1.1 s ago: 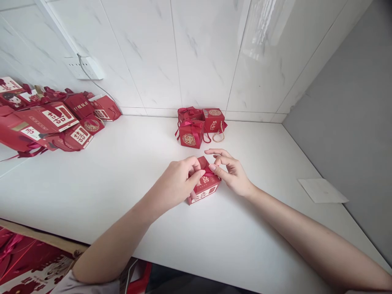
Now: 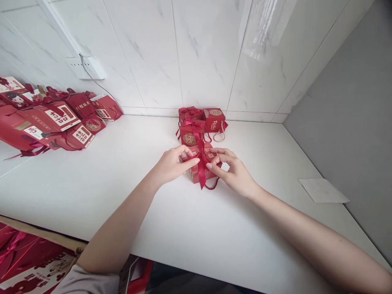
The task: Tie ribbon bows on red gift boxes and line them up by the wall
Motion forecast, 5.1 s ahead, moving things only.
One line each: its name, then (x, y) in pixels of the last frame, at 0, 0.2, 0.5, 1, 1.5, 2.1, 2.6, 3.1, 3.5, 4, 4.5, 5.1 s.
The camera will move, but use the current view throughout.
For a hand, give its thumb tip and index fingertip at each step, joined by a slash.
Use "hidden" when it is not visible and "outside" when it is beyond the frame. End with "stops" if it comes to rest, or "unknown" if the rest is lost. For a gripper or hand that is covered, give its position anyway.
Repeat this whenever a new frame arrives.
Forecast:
red gift box with ribbon bow and white label: (202, 166) (204, 165) (203, 166) (204, 167) (204, 167) (209, 170) (209, 170) (209, 170) (209, 172) (209, 173) (210, 174) (212, 177)
left hand: (199, 161)/(193, 160) (200, 159)/(194, 158) (200, 152)/(198, 158) (199, 157)/(192, 163) (200, 157)/(190, 163) (197, 151)/(194, 160) (196, 155)/(193, 171) (198, 165)/(188, 175) (194, 168)/(183, 174) (195, 167)/(187, 178) (197, 168)/(190, 177) (199, 179)/(198, 184)
right hand: (208, 164)/(211, 170) (216, 153)/(220, 165) (209, 163)/(214, 166) (214, 156)/(218, 163) (213, 157)/(219, 164) (217, 154)/(221, 164) (217, 155)/(218, 164) (219, 154)/(226, 166) (219, 155)/(227, 167) (220, 158)/(221, 169) (221, 155)/(220, 168) (221, 160)/(231, 169)

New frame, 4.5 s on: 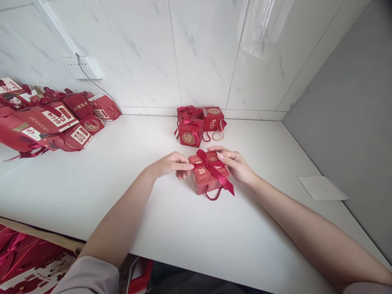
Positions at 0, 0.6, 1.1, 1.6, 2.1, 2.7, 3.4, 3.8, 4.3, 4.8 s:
red gift box with ribbon bow and white label: (208, 173) (211, 176) (210, 176) (211, 176) (211, 176) (206, 176) (203, 173) stops
left hand: (195, 167)/(188, 176) (197, 178)/(196, 184) (197, 187)/(197, 191) (198, 191)/(197, 195) (202, 159)/(204, 152) (200, 163)/(203, 158) (199, 157)/(192, 168) (191, 150)/(192, 163) (193, 153)/(188, 167) (193, 152)/(191, 167)
right hand: (219, 154)/(218, 167) (219, 159)/(229, 168) (216, 158)/(228, 167) (218, 155)/(220, 164) (228, 152)/(222, 172) (223, 154)/(221, 166) (220, 174)/(215, 174) (224, 161)/(219, 168) (223, 167)/(221, 168) (222, 163)/(219, 163)

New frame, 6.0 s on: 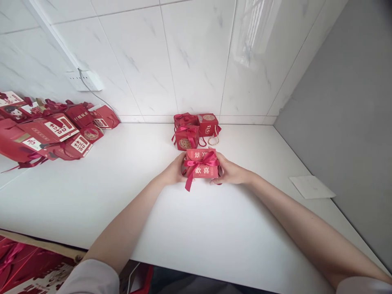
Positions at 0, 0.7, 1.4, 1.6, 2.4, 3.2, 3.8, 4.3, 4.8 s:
red gift box with ribbon bow and white label: (201, 164) (203, 150) (202, 155) (202, 155) (195, 152) (193, 150) (203, 151) (201, 153) (200, 153)
left hand: (196, 181)/(195, 154) (196, 160)/(197, 152) (192, 162)/(196, 154) (192, 161)/(196, 155) (190, 153)/(194, 146) (178, 148)/(196, 150) (190, 155)/(203, 158) (181, 148)/(199, 153) unknown
right hand: (212, 185)/(207, 152) (215, 155)/(205, 150) (214, 166)/(207, 150) (214, 165)/(207, 151) (213, 161)/(215, 150) (210, 164)/(207, 153) (216, 158)/(208, 150) (218, 158)/(211, 148) (211, 164)/(210, 151)

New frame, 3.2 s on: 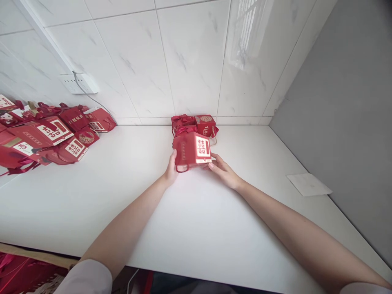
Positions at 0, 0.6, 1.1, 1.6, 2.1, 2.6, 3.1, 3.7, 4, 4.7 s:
red gift box with ribbon bow and white label: (192, 151) (202, 151) (200, 154) (199, 154) (194, 154) (194, 154) (195, 154) (198, 157) (199, 158) (204, 162)
left hand: (177, 149)/(195, 151) (189, 156)/(202, 159) (180, 149)/(198, 154) unknown
right hand: (209, 165)/(206, 153) (215, 159)/(206, 150) (217, 158)/(209, 149) (210, 165)/(209, 152) (210, 165)/(212, 153) (210, 165)/(211, 153) (210, 165)/(211, 153) (222, 153)/(217, 151) (226, 151)/(218, 153) (220, 153)/(215, 158)

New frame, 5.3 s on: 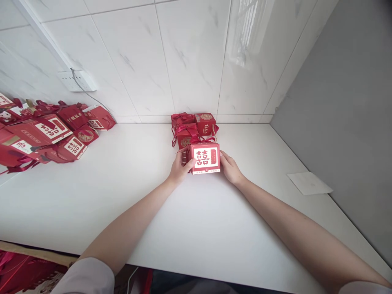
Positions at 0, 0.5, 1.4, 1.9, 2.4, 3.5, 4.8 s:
red gift box with ribbon bow and white label: (204, 158) (204, 158) (189, 156) (199, 180) (199, 180) (196, 192) (199, 193)
left hand: (195, 159)/(190, 149) (196, 160)/(187, 148) (175, 156)/(180, 147) (162, 147)/(170, 146) (192, 173)/(195, 160) (193, 208)/(194, 163) (175, 198)/(175, 200)
right hand: (220, 152)/(210, 153) (221, 152)/(210, 152) outside (226, 152)/(214, 153) (221, 152)/(209, 164) (220, 186)/(236, 197) (208, 184)/(217, 189)

